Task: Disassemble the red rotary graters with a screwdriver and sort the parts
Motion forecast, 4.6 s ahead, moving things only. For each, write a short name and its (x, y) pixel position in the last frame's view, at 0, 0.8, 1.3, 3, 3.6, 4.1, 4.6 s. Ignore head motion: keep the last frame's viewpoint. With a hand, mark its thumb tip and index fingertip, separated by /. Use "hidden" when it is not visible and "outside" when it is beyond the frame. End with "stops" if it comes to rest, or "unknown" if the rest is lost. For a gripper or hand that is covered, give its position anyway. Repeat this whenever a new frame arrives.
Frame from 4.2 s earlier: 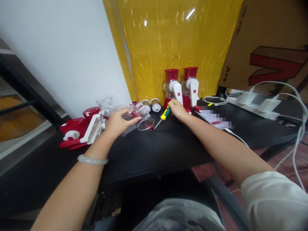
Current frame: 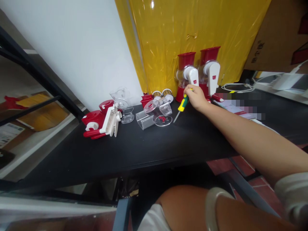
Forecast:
green and yellow screwdriver: (182, 106) (184, 100) (184, 93) (179, 97) stops
right hand: (185, 90)/(185, 94) (189, 85)/(188, 89) (195, 79)/(194, 85) (187, 86)/(187, 90) (187, 86)/(188, 90) (186, 83)/(188, 90) (188, 82)/(188, 90)

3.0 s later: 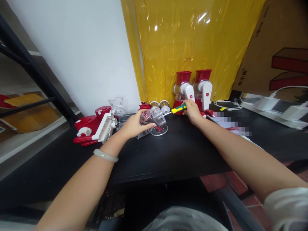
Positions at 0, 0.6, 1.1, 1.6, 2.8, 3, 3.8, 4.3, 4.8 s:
green and yellow screwdriver: (176, 110) (176, 109) (176, 110) (176, 109) (176, 109) (176, 109) (186, 100) (194, 100) (194, 102)
clear plastic grater housing: (153, 121) (153, 121) (153, 121) (153, 121) (153, 121) (153, 121) (151, 109) (150, 106) (148, 106)
clear plastic base ring: hidden hidden hidden hidden hidden hidden (152, 114) (147, 112) (145, 111)
left hand: (154, 125)/(149, 112) (154, 125)/(149, 112) (154, 126)/(149, 112) (154, 126)/(149, 112) (154, 125)/(149, 112) (154, 126)/(149, 112) (150, 122)/(138, 100) (150, 120)/(139, 100) unknown
right hand: (184, 101)/(184, 104) (183, 100)/(184, 104) (182, 98)/(184, 104) (185, 97)/(184, 104) (184, 100)/(184, 102) (183, 97)/(185, 103) (196, 98)/(196, 94) (210, 101)/(208, 95) (211, 102)/(207, 96)

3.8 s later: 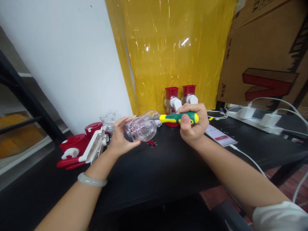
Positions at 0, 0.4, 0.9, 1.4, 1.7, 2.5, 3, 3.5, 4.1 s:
green and yellow screwdriver: (172, 118) (177, 120) (177, 122) (177, 125) (176, 124) (170, 121) (170, 117) (165, 121) (165, 130)
clear plastic grater housing: (142, 126) (141, 123) (139, 123) (138, 122) (137, 122) (141, 123) stops
clear plastic base ring: (144, 130) (138, 129) (136, 128) (134, 128) (133, 128) (141, 125) stops
right hand: (180, 116)/(181, 113) (190, 121)/(189, 115) (191, 122)/(188, 117) (193, 124)/(189, 119) (190, 123)/(187, 118) (178, 118)/(176, 116) (177, 112)/(177, 111) (161, 123)/(163, 121) (167, 133)/(166, 127)

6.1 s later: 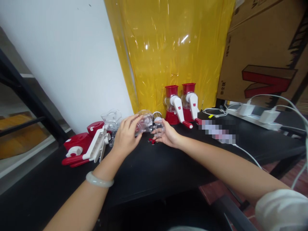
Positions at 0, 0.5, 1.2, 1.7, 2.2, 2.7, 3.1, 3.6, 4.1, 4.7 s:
clear plastic grater housing: (141, 123) (107, 113) (98, 111) (95, 111) (97, 111) (91, 111) (89, 110) (90, 110) (89, 111) (87, 109)
clear plastic base ring: (158, 130) (143, 130) (130, 142) (133, 148) (130, 154) (118, 137) (116, 137) (116, 138) (115, 138) (113, 139)
left hand: (140, 130)/(142, 117) (106, 115)/(95, 110) (100, 115)/(87, 112) (97, 115)/(84, 112) (100, 115)/(86, 112) (93, 115)/(79, 112) (91, 115)/(78, 112) (92, 115)/(79, 113) (92, 115)/(79, 112) (96, 115)/(78, 113)
right hand: (162, 119)/(154, 123) (138, 139)/(137, 125) (123, 149)/(127, 138) (130, 149)/(124, 141) (132, 164)/(124, 150) (121, 145)/(118, 131) (115, 143)/(113, 134) (115, 144)/(114, 136) (114, 145)/(114, 137) (116, 120)/(119, 118)

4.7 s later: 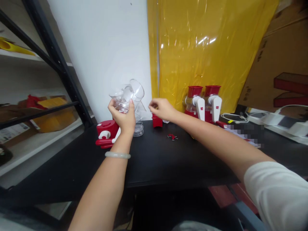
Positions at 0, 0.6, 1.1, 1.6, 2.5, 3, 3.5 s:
clear plastic grater housing: (128, 96) (140, 97) (142, 103) (140, 106) (139, 110) (142, 109) (142, 109)
left hand: (132, 102)/(116, 99) (150, 106)/(130, 92) (138, 113)/(137, 102) (136, 112)/(135, 105) (136, 112)/(133, 102) (133, 108)/(130, 97) (140, 110)/(143, 97)
right hand: (146, 110)/(147, 109) (133, 98)/(135, 84) (139, 99)/(138, 90) (137, 105)/(136, 96) (139, 113)/(138, 103) (149, 96)/(149, 91) (192, 90)/(195, 82)

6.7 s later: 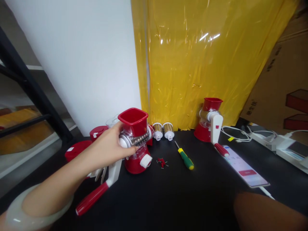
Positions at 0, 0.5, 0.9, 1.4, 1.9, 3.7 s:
red food pusher: (134, 121) (136, 124) (138, 122) (139, 121) (147, 100) (147, 122)

